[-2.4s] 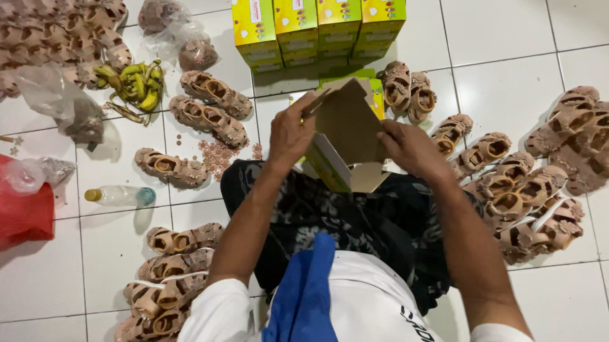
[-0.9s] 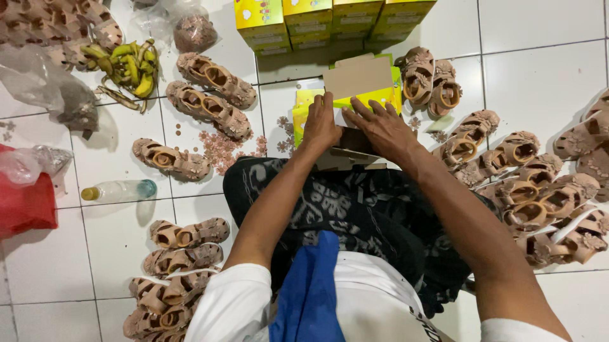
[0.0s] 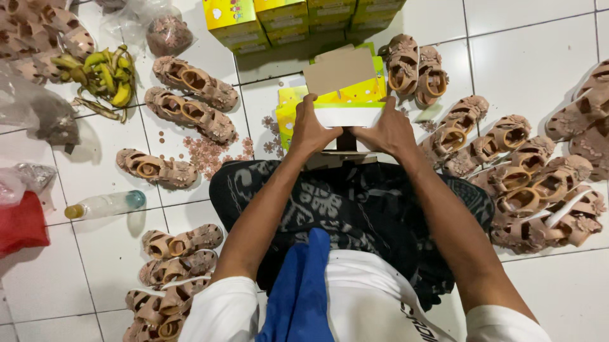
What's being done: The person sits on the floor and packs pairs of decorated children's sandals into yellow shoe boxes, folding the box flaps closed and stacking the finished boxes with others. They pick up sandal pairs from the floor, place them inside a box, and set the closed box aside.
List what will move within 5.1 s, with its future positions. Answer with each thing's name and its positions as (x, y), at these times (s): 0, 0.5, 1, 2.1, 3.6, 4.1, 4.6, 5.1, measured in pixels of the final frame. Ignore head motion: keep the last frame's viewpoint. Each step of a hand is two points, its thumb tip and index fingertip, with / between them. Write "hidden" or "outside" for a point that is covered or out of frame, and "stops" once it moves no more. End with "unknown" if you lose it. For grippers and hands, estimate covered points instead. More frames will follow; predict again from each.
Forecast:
yellow cardboard shoe box: (348, 123) (348, 133) (349, 136) (374, 126) (336, 86) (327, 76) (335, 88) (327, 102)
left hand: (339, 129)/(313, 92) (335, 128)/(307, 97) (340, 133)/(305, 98) (332, 151)/(344, 115) (319, 115)/(303, 85) (310, 116)/(307, 88) (320, 120)/(315, 117) (314, 136)/(309, 136)
right hand: (350, 128)/(388, 102) (364, 132)/(382, 115) (374, 128)/(379, 116) (419, 129)/(360, 119) (353, 122)/(354, 103) (346, 193)/(346, 180) (328, 219)/(328, 199) (423, 169)/(427, 151)

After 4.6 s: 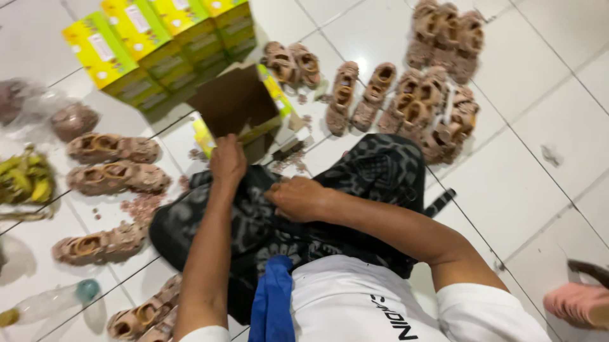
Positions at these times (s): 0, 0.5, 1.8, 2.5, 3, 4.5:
yellow cardboard shoe box: (240, 112) (238, 125) (237, 113) stops
pink flowered child's sandal: (339, 110) (339, 110) (318, 100) (241, 156) (251, 160) (262, 168)
pink flowered child's sandal: (280, 63) (280, 63) (280, 63) (280, 77) (271, 131) (248, 128)
left hand: (239, 142)/(234, 142) (238, 155)/(236, 159) (280, 155)/(257, 135) (203, 152)/(240, 131) (217, 158)/(243, 137) (264, 156)/(254, 148)
right hand: (279, 215)/(271, 198) (329, 132)/(326, 119) (340, 91)/(338, 105) (288, 78)/(297, 82) (303, 132)/(301, 136) (269, 124)/(268, 123)

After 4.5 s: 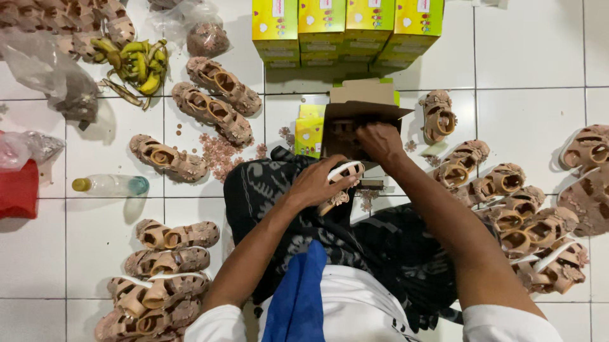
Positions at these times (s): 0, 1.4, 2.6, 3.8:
yellow cardboard shoe box: (362, 131) (353, 139) (367, 138) (354, 158)
pink flowered child's sandal: (341, 183) (415, 172) (354, 147) (349, 147)
pink flowered child's sandal: (347, 131) (356, 138) (358, 129) (353, 168)
left hand: (353, 180)/(346, 162) (354, 158)/(348, 159) (342, 155)/(320, 140) (331, 141)/(336, 130)
right hand: (368, 139)/(367, 136) (440, 186)/(423, 177) (361, 161)/(366, 142) (402, 165)/(395, 171)

